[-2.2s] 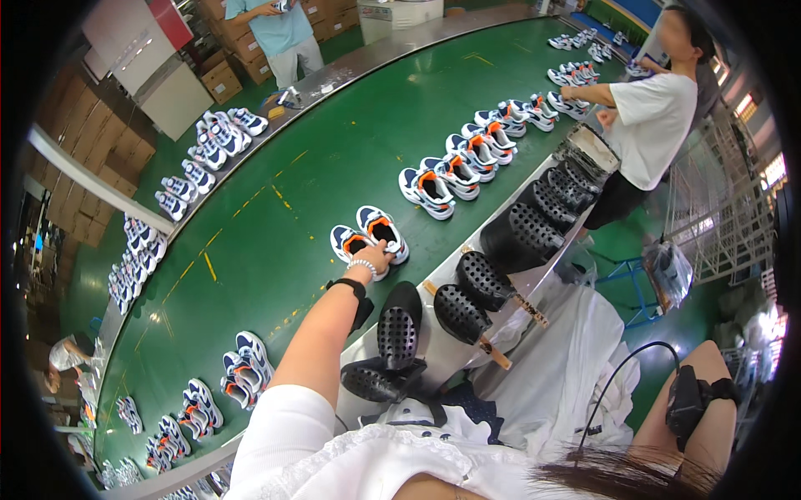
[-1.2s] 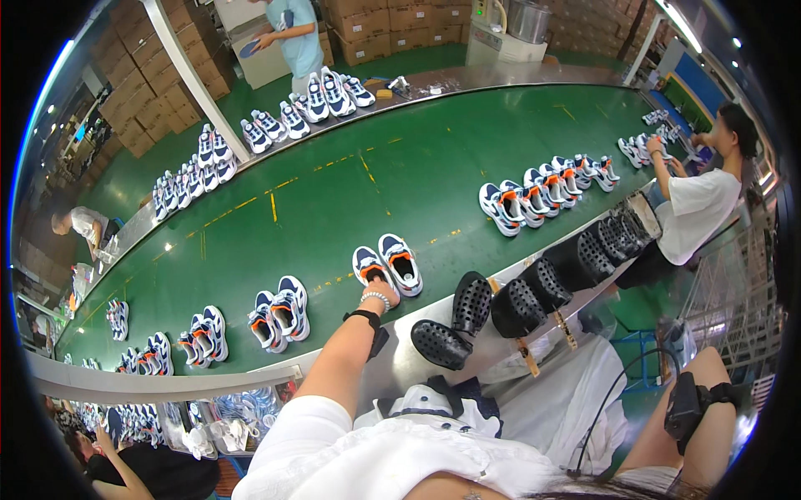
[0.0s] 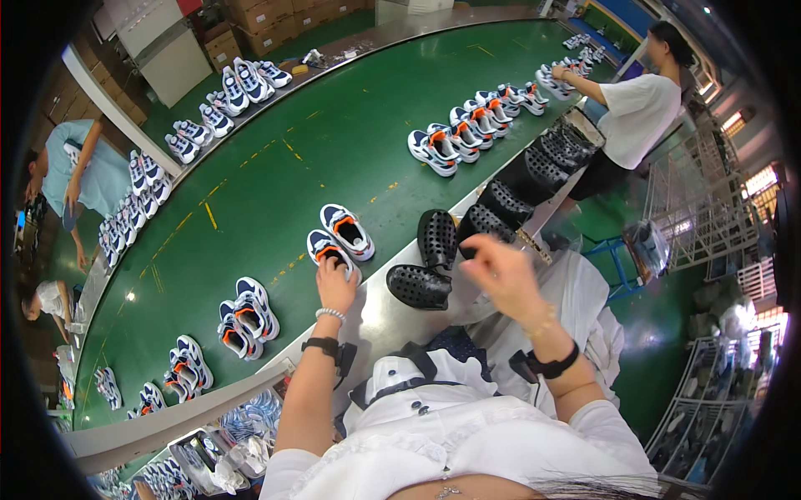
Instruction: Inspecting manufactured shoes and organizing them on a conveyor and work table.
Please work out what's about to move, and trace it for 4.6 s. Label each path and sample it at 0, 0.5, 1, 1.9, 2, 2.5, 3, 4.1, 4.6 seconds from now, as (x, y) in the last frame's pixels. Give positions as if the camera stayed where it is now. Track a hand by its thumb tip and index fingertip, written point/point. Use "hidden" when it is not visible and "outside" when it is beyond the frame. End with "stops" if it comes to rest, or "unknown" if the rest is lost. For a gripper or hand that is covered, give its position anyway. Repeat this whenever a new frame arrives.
white, navy and orange sneaker: (329, 254) (328, 263) (320, 265) (295, 262) (296, 261) (297, 262) (294, 279) (266, 297) (266, 297)
white, navy and orange sneaker: (347, 231) (347, 231) (347, 231) (347, 231) (347, 231) (347, 231) (347, 231) (336, 241) (340, 255)
black perforated shoe insert: (417, 285) (418, 285) (338, 280) hidden hidden hidden hidden hidden hidden
black perforated shoe insert: (437, 240) (437, 240) (437, 240) (437, 240) (437, 240) (437, 240) (447, 235) (459, 224) (434, 230)
left hand: (354, 274)/(342, 265) (325, 271)/(310, 256) (319, 263)/(316, 264) (312, 276)/(305, 271) (313, 274)/(307, 270) (314, 276)/(308, 271) (334, 274)/(311, 262) (349, 268)/(340, 261) (358, 279)/(352, 275)
right hand: (464, 270)/(471, 249) (434, 302)/(448, 277) (344, 298)/(359, 285) (317, 281)/(329, 276) (319, 283)/(330, 276) (320, 281)/(325, 275) (442, 238)/(460, 215) (470, 243)/(471, 223) (465, 224)/(428, 238)

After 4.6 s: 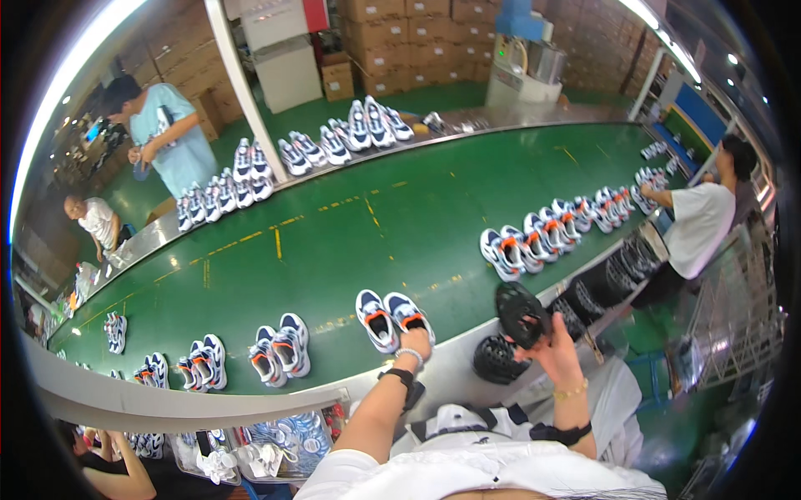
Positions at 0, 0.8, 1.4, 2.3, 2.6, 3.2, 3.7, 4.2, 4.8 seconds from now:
white, navy and orange sneaker: (377, 321) (377, 321) (377, 321) (377, 321) (377, 321) (353, 334) (342, 337) stops
white, navy and orange sneaker: (408, 317) (397, 322) (396, 322) (393, 321) (393, 321) (371, 326) stops
white, navy and orange sneaker: (498, 254) (498, 254) (498, 254) (498, 254) (498, 254) (498, 254) (498, 254) (479, 272) (423, 312)
black perforated shoe insert: (498, 359) (498, 359) (498, 359) (498, 359) (498, 359) (498, 359) (511, 356) (521, 355) (526, 330)
left hand: (424, 345)/(419, 339) (397, 361)/(397, 350) (393, 367)/(397, 348) (395, 362)/(389, 349) (395, 359)/(391, 348) (367, 354)/(364, 342) (473, 310)/(473, 287) (488, 300)/(480, 291) (438, 333)/(433, 327)
right hand: (557, 313)/(522, 320) (390, 342)/(410, 335) (397, 335)/(402, 337) (392, 336)/(394, 339) (389, 335)/(394, 338) (401, 347)/(401, 341) (516, 374)/(528, 355) (530, 372)/(537, 352) (532, 353)/(536, 331)

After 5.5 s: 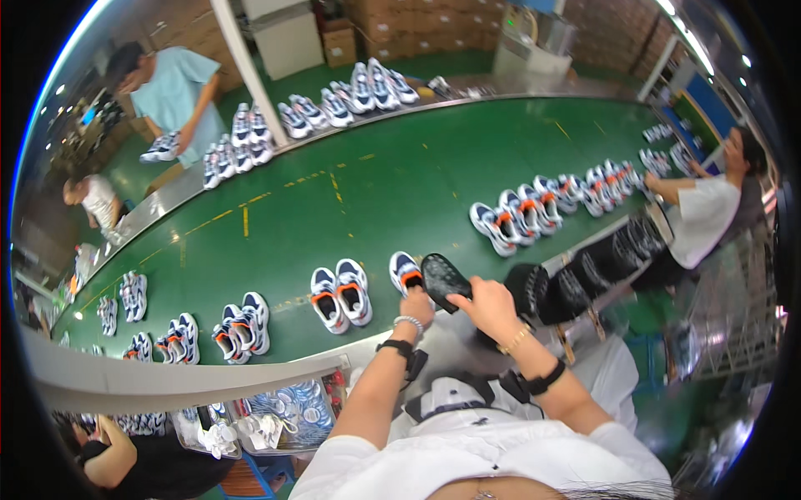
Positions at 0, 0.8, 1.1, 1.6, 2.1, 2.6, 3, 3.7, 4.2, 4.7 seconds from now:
white, navy and orange sneaker: (408, 276) (401, 282) (395, 280) stops
white, navy and orange sneaker: (493, 229) (493, 229) (493, 229) (493, 229) (493, 229) (478, 233) (435, 262) (428, 271) stops
black perforated shoe insert: (528, 289) (528, 289) (528, 289) (528, 289) (535, 277) (531, 286) (534, 279) (567, 263) (459, 305) (436, 306)
left hand: (427, 305)/(425, 301) (408, 291)/(396, 279) (398, 289)/(394, 282) (389, 290)/(383, 281) (446, 262)/(446, 236) (492, 266)/(491, 248) (451, 289)/(443, 286) (443, 301)/(438, 299) (443, 284)/(449, 281) (417, 291)/(423, 286)
right hand: (450, 299)/(473, 291) (406, 292)/(412, 295) (401, 297)/(409, 295) (397, 297)/(401, 295) (537, 288)/(555, 273) (525, 309)/(554, 290) (529, 299)/(553, 278) (561, 290)/(571, 270) (474, 323)/(478, 303) (444, 324)/(459, 303)

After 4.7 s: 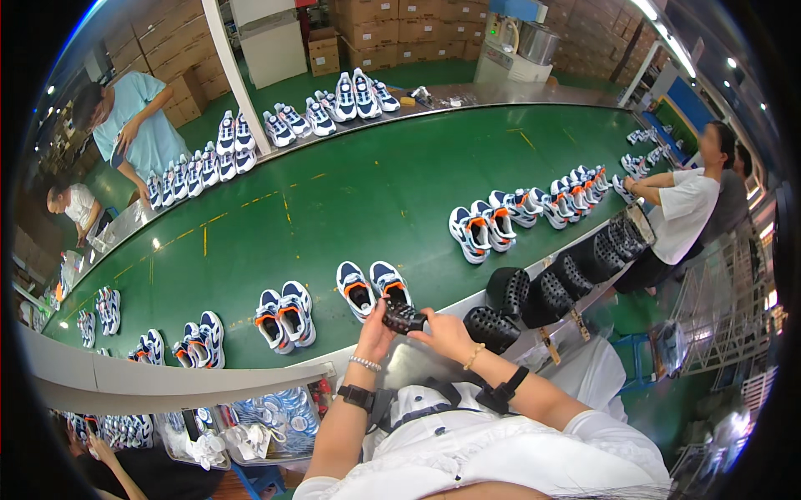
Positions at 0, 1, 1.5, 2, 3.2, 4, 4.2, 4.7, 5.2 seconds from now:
white, navy and orange sneaker: (390, 287) (379, 285) (376, 286) (385, 284) (387, 295) (384, 296) (376, 299) (366, 294) (364, 300)
black perforated shoe insert: (492, 327) (492, 327) (492, 327) (492, 327) (497, 325) (428, 308) (390, 309) hidden hidden
left hand: (383, 302)/(390, 297) (389, 331)/(388, 309) (385, 331)/(385, 313) (384, 323)/(382, 313) (395, 300)/(388, 288) (382, 299)/(371, 284) (371, 292)/(365, 293) (364, 298)/(357, 293) (364, 307)/(354, 299)
right hand: (408, 336)/(425, 316) (387, 300)/(391, 300) (382, 306)/(390, 305) (381, 306)/(394, 303) (499, 344)/(496, 342) (431, 323)/(445, 319) (394, 322)/(406, 316) (372, 309)/(374, 310) (366, 313)/(368, 317)

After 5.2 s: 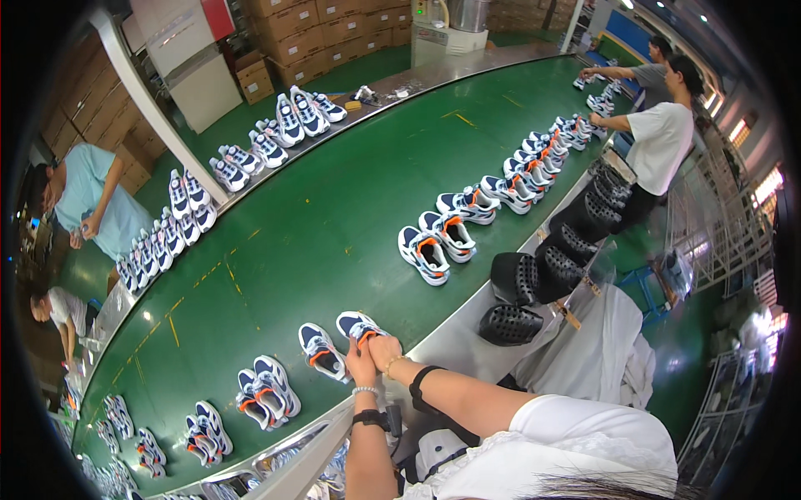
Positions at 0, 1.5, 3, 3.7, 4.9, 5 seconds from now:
white, navy and orange sneaker: (362, 332) (344, 348) (326, 369) stops
white, navy and orange sneaker: (423, 255) (423, 255) (395, 305) (396, 307) (381, 319) (392, 317)
black perforated shoe insert: (511, 324) hidden (505, 321) (410, 315) hidden hidden
left hand: (364, 342)/(351, 335) (352, 357)/(326, 343) (428, 332)/(412, 331) (390, 308)/(383, 308) (374, 328)/(370, 322) (389, 320)/(369, 301)
right hand: (368, 346)/(372, 348) (492, 324)/(474, 305) (525, 335)/(533, 311) (415, 326)/(428, 316) (396, 345)/(395, 332) (449, 324)/(447, 307)

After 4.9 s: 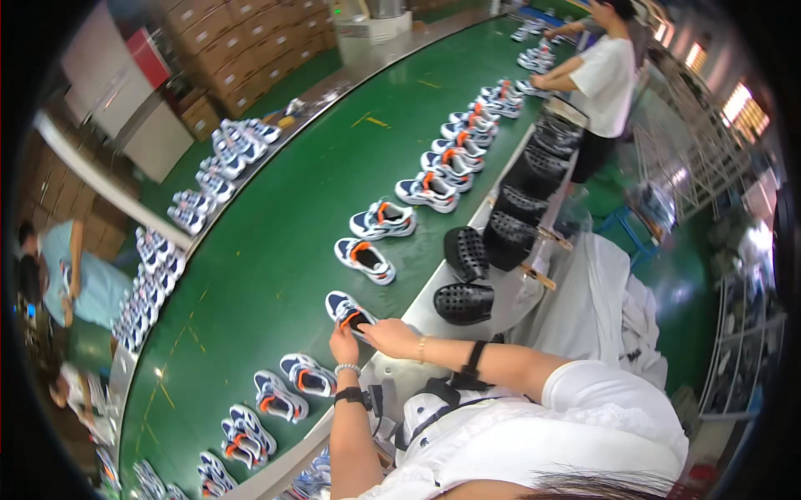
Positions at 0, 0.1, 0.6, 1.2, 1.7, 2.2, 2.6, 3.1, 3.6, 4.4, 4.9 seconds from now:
white, navy and orange sneaker: (352, 316) (362, 313) (342, 321) (342, 321) (342, 321) (342, 321) (342, 321) (342, 321) (342, 321) (314, 340) (317, 339)
white, navy and orange sneaker: (364, 260) (364, 260) (364, 255) (369, 289) (368, 292) (368, 292) (361, 294) (357, 294) (350, 301) (334, 314) (334, 313)
white, navy and orange sneaker: (383, 221) (383, 221) (383, 221) (383, 221) (383, 221) (383, 221) (383, 221) (383, 221) (383, 221) (383, 221) (369, 239)
black perforated shoe insert: (466, 254) (466, 254) (477, 245) (490, 244) (411, 336) (398, 332) (370, 297) hidden hidden hidden hidden
left hand: (345, 326)/(342, 321) (355, 316)/(332, 301) (388, 271)/(372, 257) (396, 301)/(379, 302) (397, 324)/(385, 304) (361, 325)/(376, 320) (390, 323)/(377, 309) (388, 333)/(373, 315) (373, 326)/(367, 322) (354, 341)/(346, 334) (389, 260)/(381, 241)
right hand: (364, 341)/(361, 328) (402, 313)/(399, 295) (468, 265)/(494, 254) (486, 266)/(508, 245) (428, 351)/(421, 323) (402, 352)/(419, 335) (377, 307)/(386, 297) (368, 299)/(372, 301) (356, 313)/(367, 307) (343, 312)/(342, 308) (486, 291)/(495, 273)

